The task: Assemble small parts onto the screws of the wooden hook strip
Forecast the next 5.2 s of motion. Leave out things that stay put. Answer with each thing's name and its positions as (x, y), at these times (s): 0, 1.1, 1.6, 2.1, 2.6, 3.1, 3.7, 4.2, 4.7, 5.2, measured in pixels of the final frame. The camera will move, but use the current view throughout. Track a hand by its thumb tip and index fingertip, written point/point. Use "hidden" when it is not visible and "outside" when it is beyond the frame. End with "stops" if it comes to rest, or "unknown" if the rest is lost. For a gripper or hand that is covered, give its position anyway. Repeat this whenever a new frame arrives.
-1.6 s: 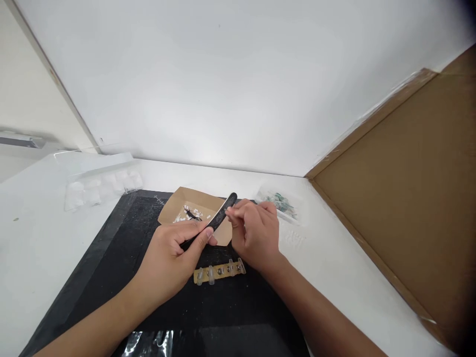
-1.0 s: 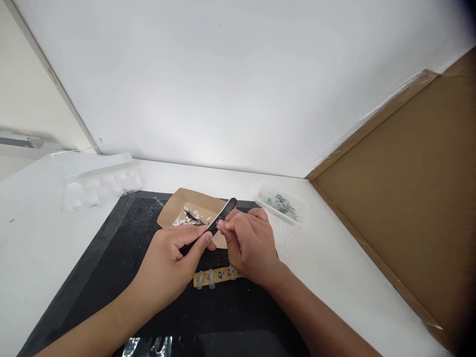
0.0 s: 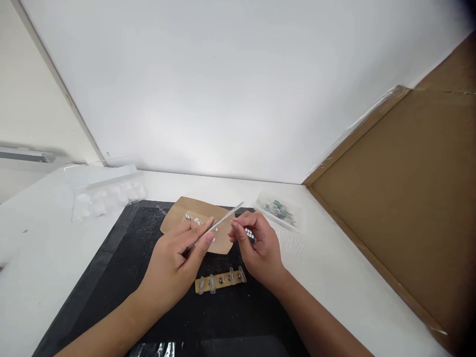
black curved nail file: (214, 227) (212, 232) (214, 236) (213, 239) (206, 228) (191, 212) stops
clear artificial nail tip: (232, 223) (227, 229) (228, 230) (227, 226) (239, 221) (226, 246) (225, 251) (228, 254) (227, 253) (227, 262)
left hand: (209, 235)/(218, 223) (211, 236)/(217, 228) (214, 239)/(221, 236) (213, 241)/(219, 238) (206, 232)/(208, 220) (194, 221)/(201, 215) (223, 248)/(227, 250) (222, 249)/(221, 240) (222, 249)/(220, 242) (225, 251)/(218, 250)
right hand: (236, 223)/(236, 227) (228, 232)/(230, 233) (233, 229)/(233, 235) (233, 223)/(234, 232) (242, 221)/(243, 227) (228, 245)/(232, 246) (225, 254)/(233, 258) (224, 262)/(233, 254) (223, 258)/(229, 253) (220, 269)/(228, 256)

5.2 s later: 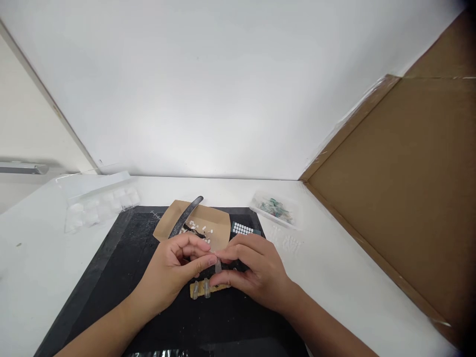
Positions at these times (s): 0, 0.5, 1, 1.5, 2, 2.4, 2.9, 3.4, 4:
left hand: (216, 255)/(210, 254) (209, 260)/(211, 267) (208, 262)/(208, 279) (213, 275)/(208, 289) (214, 278)/(213, 288) (214, 295)/(212, 290) (217, 300)/(217, 284) (222, 291)/(217, 295) (221, 282)/(220, 290)
right hand: (210, 274)/(219, 259) (211, 309)/(225, 277) (213, 303)/(222, 277) (212, 297)/(223, 278) (212, 295)/(223, 277) (215, 302)/(222, 276) (216, 297)/(224, 265) (233, 246)/(234, 246) (236, 278)/(229, 265)

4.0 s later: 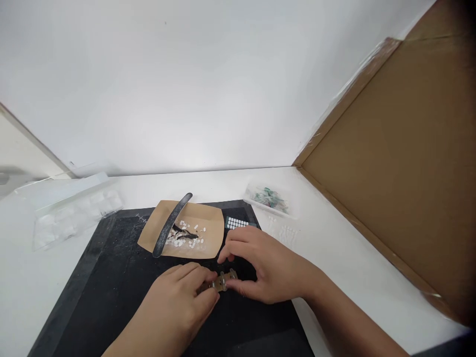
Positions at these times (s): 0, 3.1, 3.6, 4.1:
left hand: (216, 288)/(215, 296) (180, 269)/(185, 256) (180, 280)/(198, 264) (208, 282)/(223, 277)

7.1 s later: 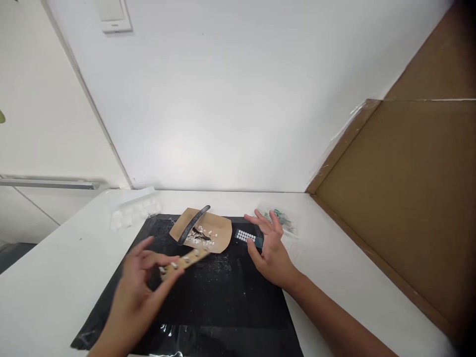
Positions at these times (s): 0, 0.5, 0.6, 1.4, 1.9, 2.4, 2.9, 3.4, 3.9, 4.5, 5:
right hand: (249, 237)/(248, 217) (253, 239)/(254, 214) (251, 242)/(248, 218) (247, 245)/(249, 216) (245, 248)/(250, 217) (247, 248)/(246, 221) (245, 250)/(246, 221) (247, 248)/(242, 228) (247, 247)/(245, 224) (240, 249)/(240, 252) (254, 241)/(245, 214)

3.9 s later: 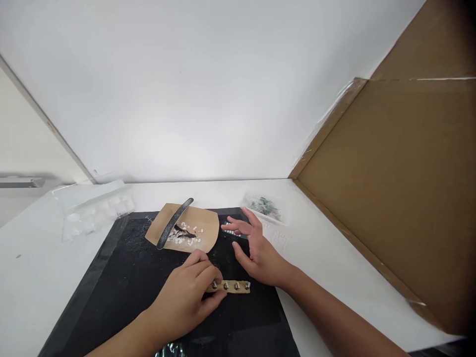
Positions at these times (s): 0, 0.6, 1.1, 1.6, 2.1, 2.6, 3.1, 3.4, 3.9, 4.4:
left hand: (221, 289)/(220, 286) (213, 284)/(215, 287) (215, 284)/(216, 289) (211, 287)/(212, 285) (213, 287)/(215, 291) (210, 284)/(213, 281) (206, 277)/(203, 276) (205, 276)/(203, 281) (206, 276)/(202, 280) (206, 282)/(200, 276)
right hand: (236, 244)/(234, 219) (229, 248)/(229, 250) (244, 235)/(233, 209) (238, 233)/(232, 240) (243, 233)/(236, 207) (240, 239)/(233, 210) (239, 241)/(233, 210) (239, 241)/(232, 212) (241, 234)/(237, 209) (275, 206)/(265, 196)

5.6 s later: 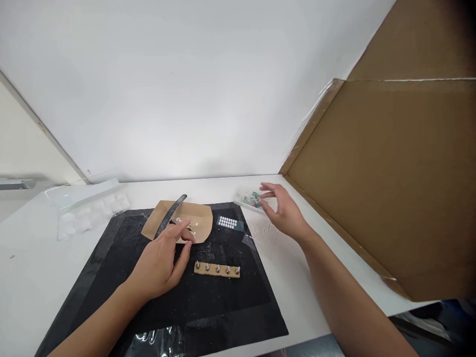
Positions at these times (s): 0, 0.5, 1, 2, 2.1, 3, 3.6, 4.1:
sheet of white adhesive dots: (230, 223) (230, 223) (230, 223) (230, 225) (230, 226) (227, 227) (226, 227) (208, 254)
left hand: (187, 244)/(192, 223) (187, 244)/(191, 226) (186, 244)/(187, 228) (185, 245)/(184, 225) (185, 245)/(186, 230) (186, 246)/(187, 229) (187, 246)/(193, 233) (198, 255)/(206, 249)
right hand: (261, 200)/(260, 186) (248, 209)/(246, 215) (238, 236)/(231, 212) (235, 244)/(232, 220) (236, 243)/(232, 217) (232, 242)/(228, 226) (233, 226)/(231, 228) (223, 267)/(212, 268)

